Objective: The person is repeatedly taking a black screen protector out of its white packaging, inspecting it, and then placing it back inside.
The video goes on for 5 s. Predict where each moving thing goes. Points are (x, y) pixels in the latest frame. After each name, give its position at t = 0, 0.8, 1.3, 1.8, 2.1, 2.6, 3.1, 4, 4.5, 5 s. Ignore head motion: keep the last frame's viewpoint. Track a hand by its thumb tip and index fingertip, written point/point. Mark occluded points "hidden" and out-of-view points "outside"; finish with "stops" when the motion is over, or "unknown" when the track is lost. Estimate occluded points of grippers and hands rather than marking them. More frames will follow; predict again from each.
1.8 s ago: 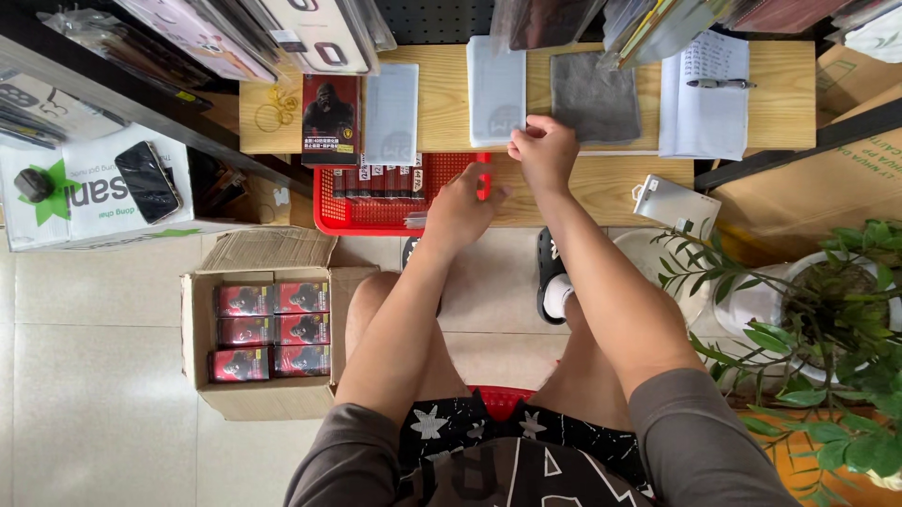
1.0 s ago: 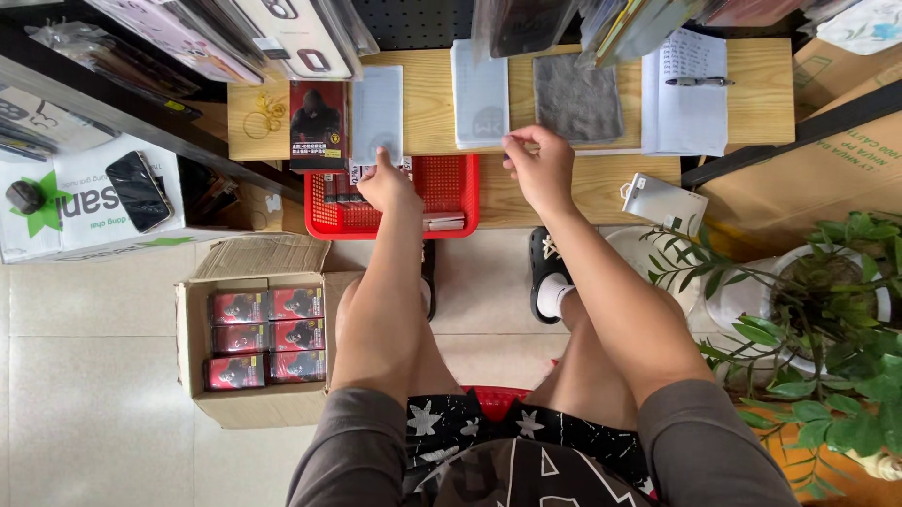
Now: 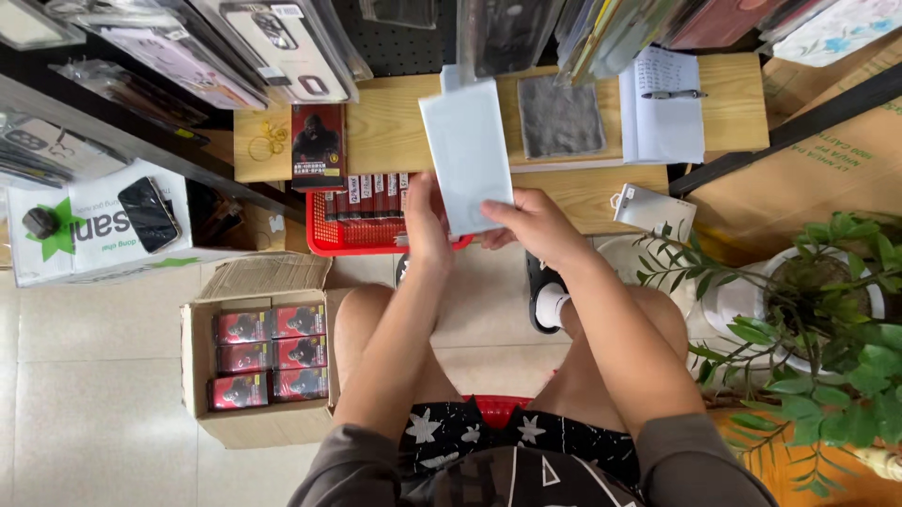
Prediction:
white packaging sleeve: (467, 156) (467, 185) (471, 188) (522, 255) (523, 266) (492, 217) (491, 187) (492, 187) (494, 187) (502, 198)
black screen protector: hidden (464, 125) (467, 118) (548, 191) (569, 190) (588, 157) (542, 192) (543, 196) (545, 197) (560, 200)
left hand: (426, 171)/(442, 170) (442, 148)/(515, 152) (466, 155)/(523, 165) (514, 220)/(542, 233) (524, 230)/(555, 255) (482, 180)/(515, 191) (480, 158)/(500, 175) (478, 154)/(502, 179) (483, 153)/(503, 182) (488, 170)/(510, 188)
right hand: (479, 205)/(478, 214) (471, 230)/(476, 239) (489, 236)/(485, 230) (593, 216)/(521, 154) (639, 184)/(571, 128) (667, 156)/(648, 89) (593, 237)/(599, 131) (592, 246)/(595, 143) (596, 244)/(596, 144) (627, 230)/(608, 134)

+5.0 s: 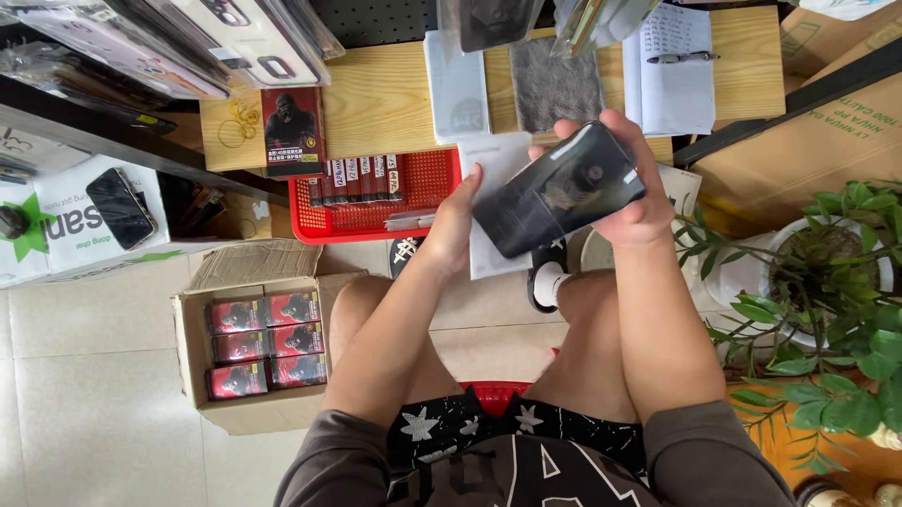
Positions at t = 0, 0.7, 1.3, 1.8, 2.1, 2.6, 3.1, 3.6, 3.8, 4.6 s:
white packaging sleeve: (495, 186) (506, 249) (479, 203) (482, 205) (483, 210) (485, 207) (436, 175) (410, 160) (434, 178) (421, 175)
black screen protector: (558, 190) (525, 211) (485, 199) (489, 206) (489, 213) (493, 209) (450, 183) (416, 166) (444, 181) (432, 174)
left hand: (478, 155)/(504, 173) (491, 168)/(549, 191) (442, 170)/(518, 165) (445, 178)/(521, 175) (451, 175)/(518, 181) (457, 172)/(517, 173) (403, 159)/(454, 145) (373, 149)/(442, 131) (397, 153)/(463, 146) (386, 145)/(452, 133)
right hand: (632, 223)/(612, 114) (584, 150)/(517, 124) (547, 178)/(534, 111) (536, 205)/(524, 136) (527, 227)/(528, 144) (520, 221)/(510, 147) (465, 257)/(437, 203) (438, 290)/(412, 248) (460, 265)/(431, 218) (440, 313)/(408, 261)

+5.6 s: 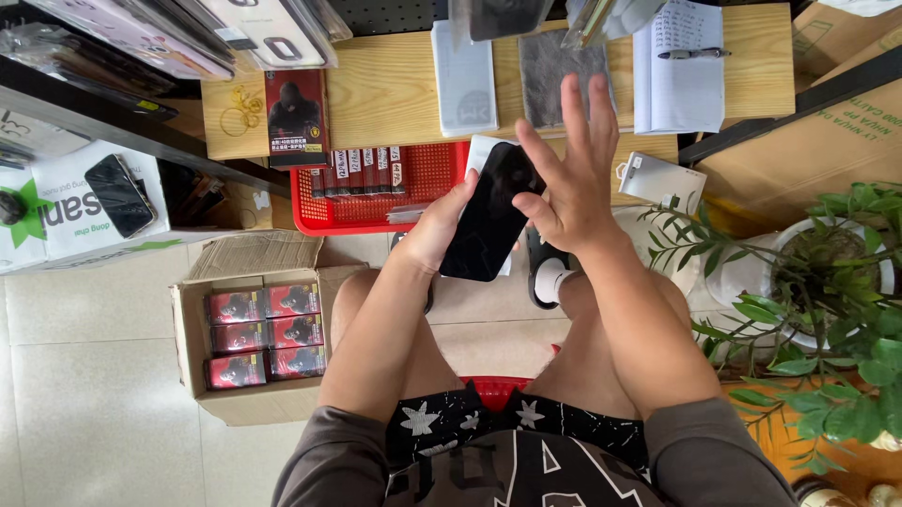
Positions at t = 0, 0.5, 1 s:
white packaging sleeve: (486, 200) (483, 197) (476, 185)
black screen protector: (492, 211) (486, 204) (480, 189)
left hand: (471, 170)/(524, 198) (461, 166)/(514, 195) (430, 155)/(514, 157)

